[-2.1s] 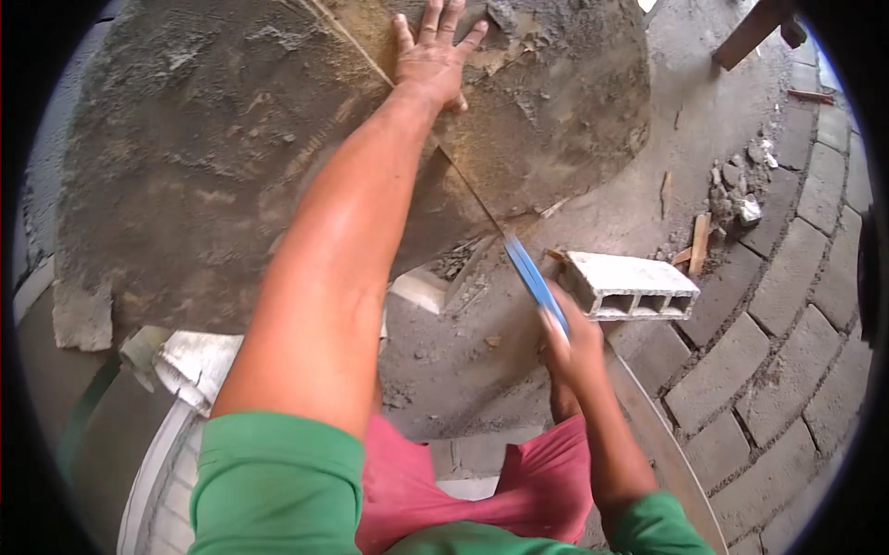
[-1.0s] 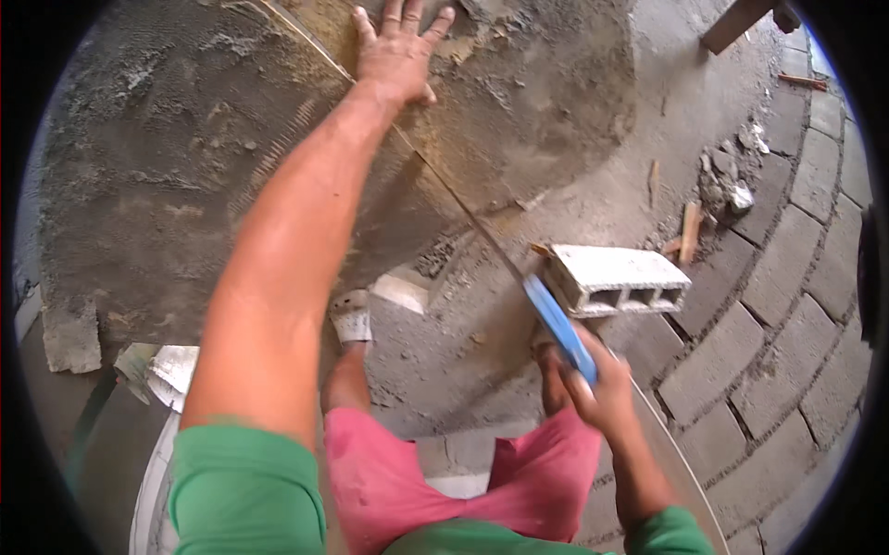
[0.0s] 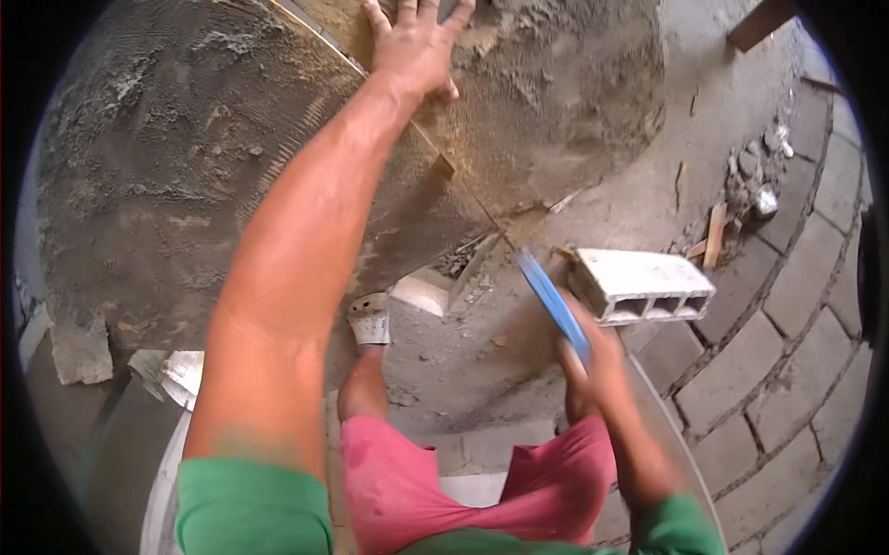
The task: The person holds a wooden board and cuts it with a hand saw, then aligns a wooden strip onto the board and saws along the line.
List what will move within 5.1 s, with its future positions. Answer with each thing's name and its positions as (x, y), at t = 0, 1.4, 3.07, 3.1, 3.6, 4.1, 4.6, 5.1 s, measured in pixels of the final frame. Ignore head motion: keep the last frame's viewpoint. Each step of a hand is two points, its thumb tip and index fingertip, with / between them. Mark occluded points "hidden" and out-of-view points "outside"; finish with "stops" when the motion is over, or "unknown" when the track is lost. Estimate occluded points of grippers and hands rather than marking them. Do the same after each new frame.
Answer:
hand saw with blue handle: (529, 265) (485, 203) (520, 171) (508, 168) (511, 191) (513, 203) (486, 196) (515, 209)
left hand: (461, 95)/outside (498, 89)/outside (521, 38)/outside (526, 34)/outside (527, 42)/outside (521, 42)/outside (442, 92)/(472, 10) (455, 102)/(472, 13)
right hand: (557, 319)/(559, 275) (504, 258)/(516, 225) (529, 263)/(534, 225) (521, 246)/(528, 209) (530, 262)/(536, 222) (538, 268)/(542, 226) (516, 274)/(522, 240) (524, 272)/(532, 235)

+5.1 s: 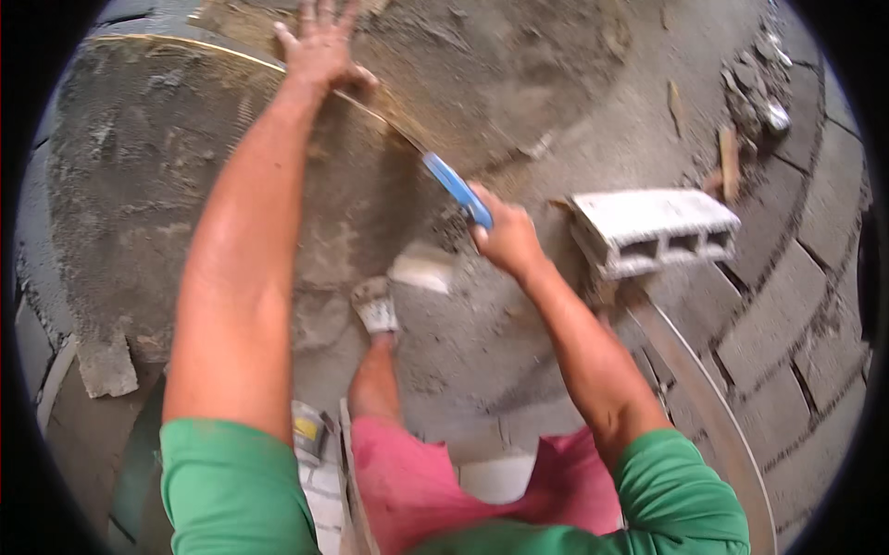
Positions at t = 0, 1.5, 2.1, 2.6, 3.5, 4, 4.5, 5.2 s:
hand saw with blue handle: (440, 172) (483, 233) (454, 193) (508, 252) (421, 172) (399, 157) (411, 162) (543, 291)
left hand: (360, 90)/(346, 7) (349, 101)/(334, 4) (361, 88)/outside (347, 96)/(336, 6) (355, 102)/(347, 11) (351, 96)/(348, 3) (350, 97)/(347, 5) (345, 101)/(339, 12)
right hand: (466, 233)/(467, 194) (510, 277)/(513, 242) (492, 236)/(497, 210) (534, 296)/(535, 260) (454, 214)/(464, 198) (425, 183)/(436, 170) (425, 194)/(436, 174) (579, 359)/(574, 314)

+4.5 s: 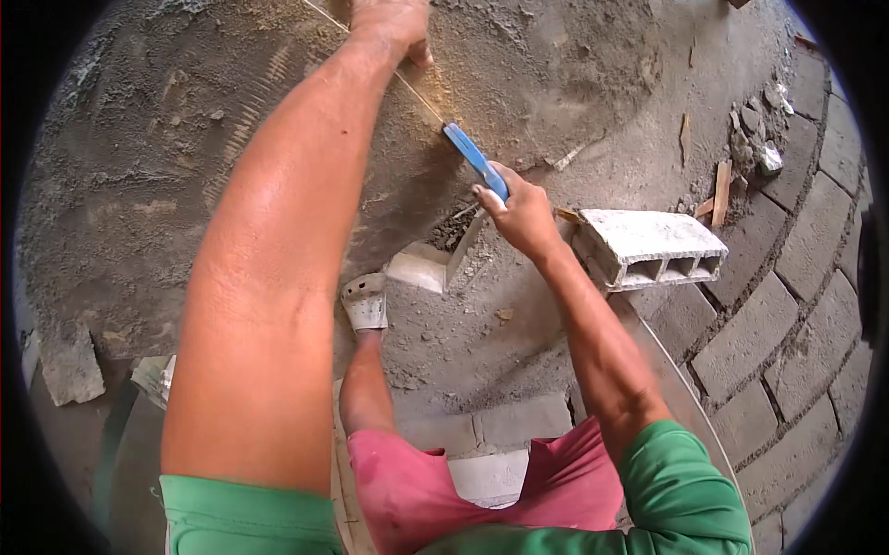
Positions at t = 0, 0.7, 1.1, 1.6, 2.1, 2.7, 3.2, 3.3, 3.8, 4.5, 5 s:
hand saw with blue handle: (465, 147) (586, 303) (481, 157) (458, 144) (462, 137) (516, 175) (568, 284) (525, 190) (470, 143) (482, 144) (509, 180)
left hand: (418, 60)/outside (408, 64)/outside (414, 63)/outside (423, 54)/outside (437, 78)/outside (452, 84)/outside (413, 82)/outside (437, 80)/outside (430, 83)/outside (440, 81)/outside (443, 82)/outside
right hand: (478, 185)/(488, 165) (613, 372)/(614, 330) (520, 229)/(522, 190) (490, 185)/(490, 160) (491, 181)/(488, 158) (535, 229)/(537, 195) (580, 329)/(584, 290) (544, 244)/(545, 211) (494, 185)/(492, 167) (516, 190)/(512, 165) (524, 227)/(527, 195)

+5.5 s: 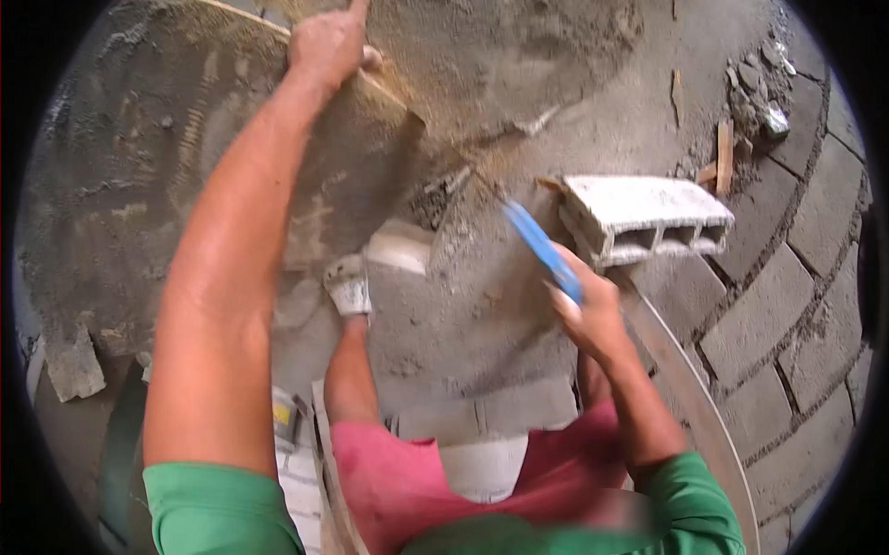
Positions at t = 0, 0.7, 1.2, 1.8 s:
hand saw with blue handle: (517, 218) (548, 266) (514, 232) (517, 247)
right hand: (548, 286)/(552, 245) (567, 325)/(570, 277) (557, 294)/(559, 249) (555, 317)/(558, 267)

